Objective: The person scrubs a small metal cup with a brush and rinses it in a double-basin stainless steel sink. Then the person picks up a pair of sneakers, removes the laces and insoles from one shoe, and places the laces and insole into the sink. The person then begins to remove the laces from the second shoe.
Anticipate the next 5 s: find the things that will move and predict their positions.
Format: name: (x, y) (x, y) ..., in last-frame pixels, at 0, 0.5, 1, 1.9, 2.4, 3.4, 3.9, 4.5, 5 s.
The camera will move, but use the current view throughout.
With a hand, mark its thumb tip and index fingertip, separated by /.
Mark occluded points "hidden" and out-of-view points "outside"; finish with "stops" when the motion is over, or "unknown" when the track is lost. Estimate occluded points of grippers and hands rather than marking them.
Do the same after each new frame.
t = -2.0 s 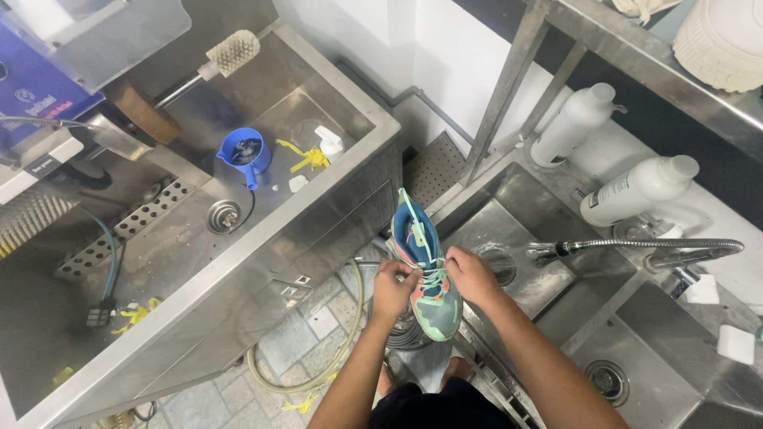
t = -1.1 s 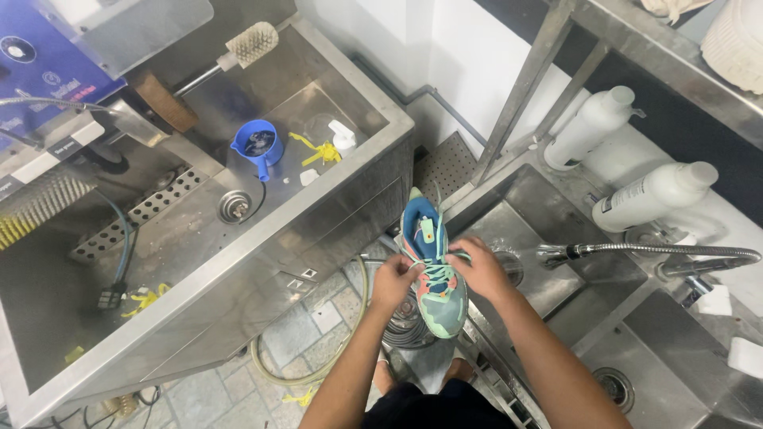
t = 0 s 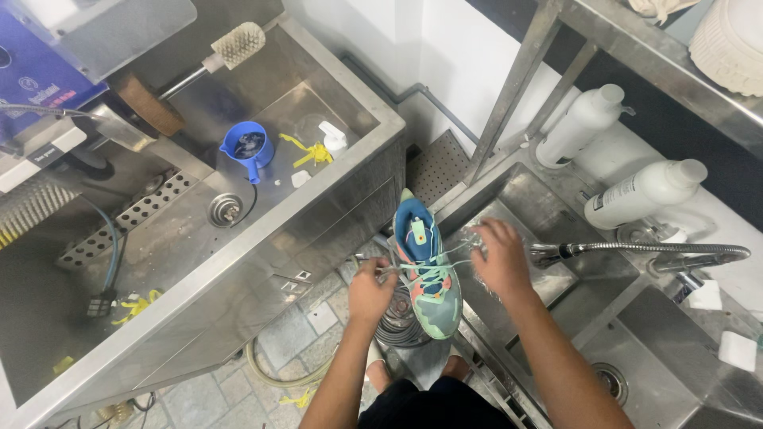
mint green shoelace: (432, 272) (433, 273) (430, 273) (435, 267) (431, 268) (431, 254) (430, 256) (430, 259) (432, 265)
left hand: (394, 272)/(384, 265) (379, 281)/(371, 280) (411, 268)/(393, 252) (377, 262)/(382, 258) (300, 276)/(294, 280) (426, 281)/(429, 269) (427, 283)/(427, 276) (420, 278)/(414, 280) (426, 277)/(416, 271)
right hand: (476, 249)/(477, 232) (494, 241)/(501, 242) (440, 263)/(445, 255) (431, 279)/(450, 248) (439, 275)/(454, 251) (453, 241)/(455, 238) (440, 266)/(451, 265) (446, 266)/(453, 270) (451, 267)/(457, 264)

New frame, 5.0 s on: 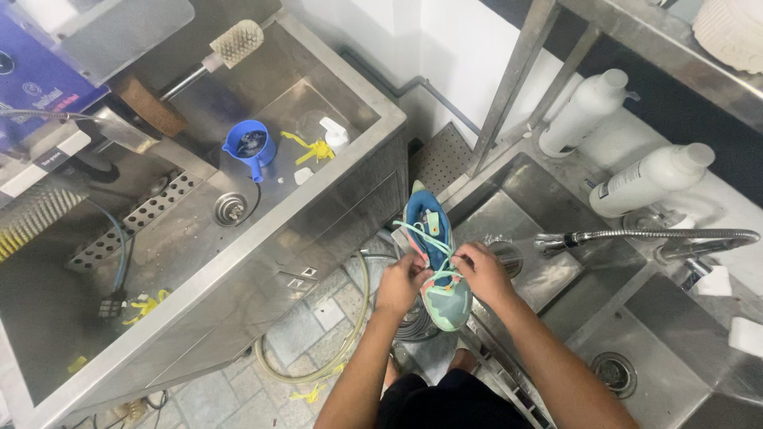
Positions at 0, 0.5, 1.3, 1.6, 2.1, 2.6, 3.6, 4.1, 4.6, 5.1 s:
mint green shoelace: (436, 260) (441, 264) (441, 266) (445, 268) (440, 270) (453, 273) (450, 272) stops
left hand: (430, 271)/(421, 266) (425, 270)/(414, 261) (427, 277)/(418, 275) (410, 274)/(400, 272) (417, 287)/(407, 288) (342, 304)/(329, 300) (431, 280)/(428, 277) (437, 275)/(430, 278) (431, 280)/(430, 283) (428, 285)/(418, 279)
right hand: (455, 261)/(462, 257) (461, 263)/(465, 253) (459, 259)/(464, 257) (540, 234)/(547, 236) (463, 260)/(465, 255) (545, 235)/(548, 234) (477, 245)/(477, 234) (460, 269)/(467, 269) (456, 271)/(463, 270) (458, 276)/(465, 274)

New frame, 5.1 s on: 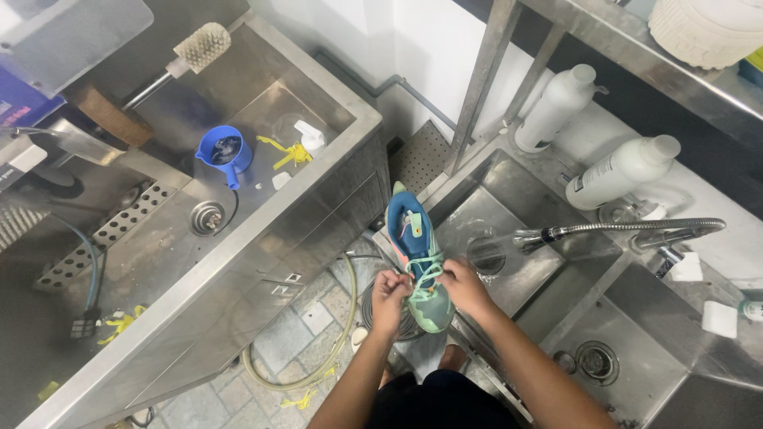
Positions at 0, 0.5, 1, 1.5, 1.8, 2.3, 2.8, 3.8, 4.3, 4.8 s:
left hand: (407, 287)/(396, 282) (408, 281)/(411, 283) (404, 275)/(401, 280) (405, 279)/(400, 275) (367, 291)/(357, 292) (395, 281)/(387, 280) (399, 277)/(401, 280) (419, 282)/(411, 271) (330, 287)/(344, 282) (363, 278)/(350, 262)
right hand: (436, 276)/(443, 273) (441, 280)/(442, 270) (447, 295)/(451, 286) (441, 274)/(446, 277) (474, 272)/(477, 269) (454, 268)/(461, 266) (454, 272)/(460, 269) (455, 274)/(456, 263) (477, 270)/(480, 263) (480, 283)/(478, 258)

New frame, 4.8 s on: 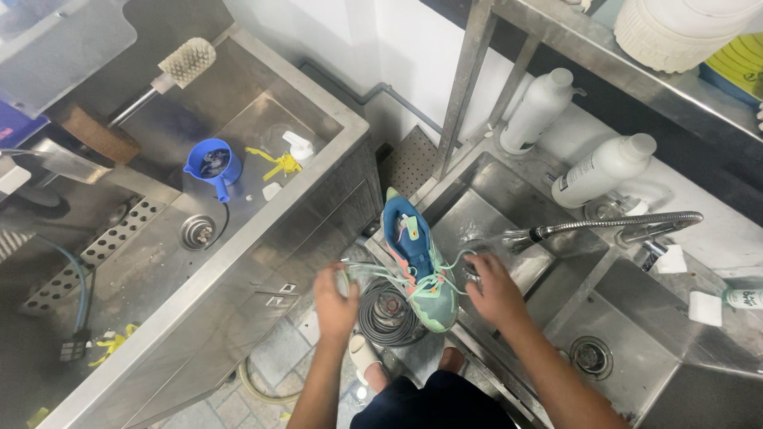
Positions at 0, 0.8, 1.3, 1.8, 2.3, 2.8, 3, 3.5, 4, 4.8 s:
mint green and blue sneaker: (418, 263) (418, 263) (416, 265) (409, 264) (406, 263) stops
mint green shoelace: (427, 280) (437, 277) (419, 284) (437, 273) (414, 283) (407, 284) (406, 281) (391, 257) (391, 262) (379, 297)
left hand: (355, 283)/(342, 267) (371, 287)/(382, 285) (371, 276)/(376, 278) (388, 282)/(377, 277) (394, 290)/(373, 281) (389, 296)/(386, 290) (380, 276)/(375, 273) (398, 290)/(398, 279) (401, 313)/(399, 307) (281, 288)/(272, 294)
right hand: (470, 282)/(467, 259) (486, 259)/(484, 256) (439, 273)/(443, 270) (521, 248)/(518, 248) (428, 287)/(440, 271) (430, 292)/(437, 277) (424, 286)/(431, 275) (413, 260)/(407, 240) (404, 309)/(416, 265) (401, 312)/(417, 267)

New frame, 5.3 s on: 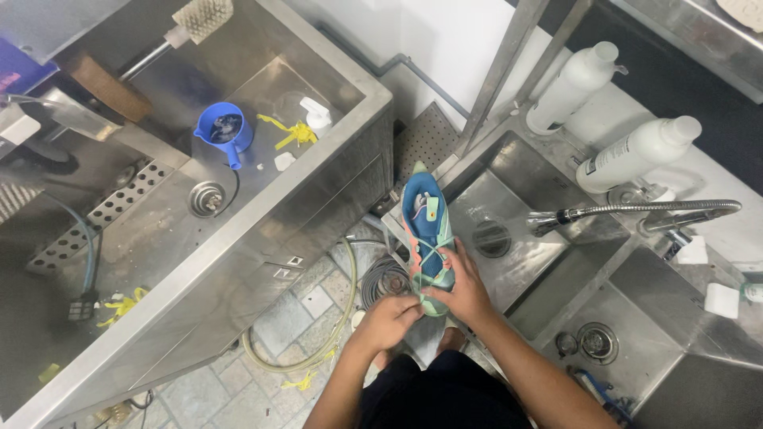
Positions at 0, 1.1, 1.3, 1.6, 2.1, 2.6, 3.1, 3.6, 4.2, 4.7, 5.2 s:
mint green and blue sneaker: (428, 242) (432, 242) (437, 245) (436, 243) (440, 241) (474, 217) (471, 239) (454, 247) (470, 261) (455, 246) (459, 253)
mint green shoelace: (427, 268) hidden hidden hidden (449, 314) (499, 295) (568, 308) (581, 319) (473, 249) hidden hidden
left hand: (421, 309)/(419, 311) (430, 279)/(417, 260) (431, 278)/(426, 271) (427, 276)/(424, 270) (435, 290)/(432, 296) (508, 285)/(506, 278) (475, 270)/(465, 231) (446, 227)/(438, 194) (450, 318)/(466, 312) (461, 272)/(432, 238) (457, 266)/(425, 248)
right hand: (424, 292)/(442, 247) (458, 310)/(449, 303) (482, 329)/(471, 317) (498, 339)/(483, 320) (481, 344)/(467, 315) (494, 305)/(477, 287) (586, 278)/(583, 280) (578, 308)/(577, 300) (460, 254)/(478, 234) (471, 255)/(464, 244) (467, 263)/(468, 247)

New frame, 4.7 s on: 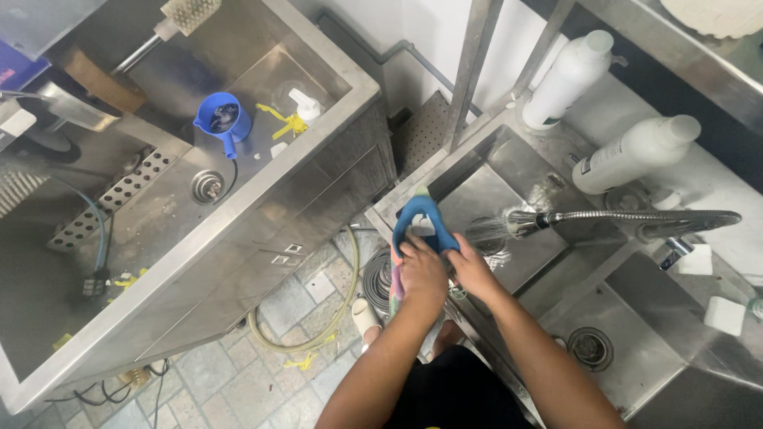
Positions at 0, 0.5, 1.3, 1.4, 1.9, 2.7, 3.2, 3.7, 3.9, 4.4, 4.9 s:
mint green and blue sneaker: (421, 244) (420, 252) (420, 274) (417, 271) (401, 275) (352, 196) stops
mint green shoelace: hidden hidden hidden hidden hidden (444, 219) (425, 271) (433, 285) (432, 291) (424, 273) (445, 273)
blue insole: (421, 229) (423, 245) (425, 255) (421, 251) (386, 233) (344, 249) (381, 265) (391, 259) (393, 260) (396, 259) (399, 230)
left hand: (436, 270)/(409, 235) (430, 264)/(400, 245) (412, 263)/(401, 258) (410, 259)/(399, 255) (376, 240)/(374, 242) (328, 228)/(328, 217) (365, 245)/(368, 237) (370, 244)/(363, 242) (370, 244)/(361, 243) (374, 245)/(368, 244) (395, 267)/(387, 241)
right hand: (447, 254)/(442, 242) (443, 261)/(447, 245) (444, 237)/(440, 220) (441, 235)/(436, 216) (430, 247)/(425, 217) (426, 208)/(434, 206) (403, 237)/(397, 232) (413, 251)/(406, 234) (411, 254)/(403, 238) (399, 271)/(396, 242) (434, 273)/(424, 254)

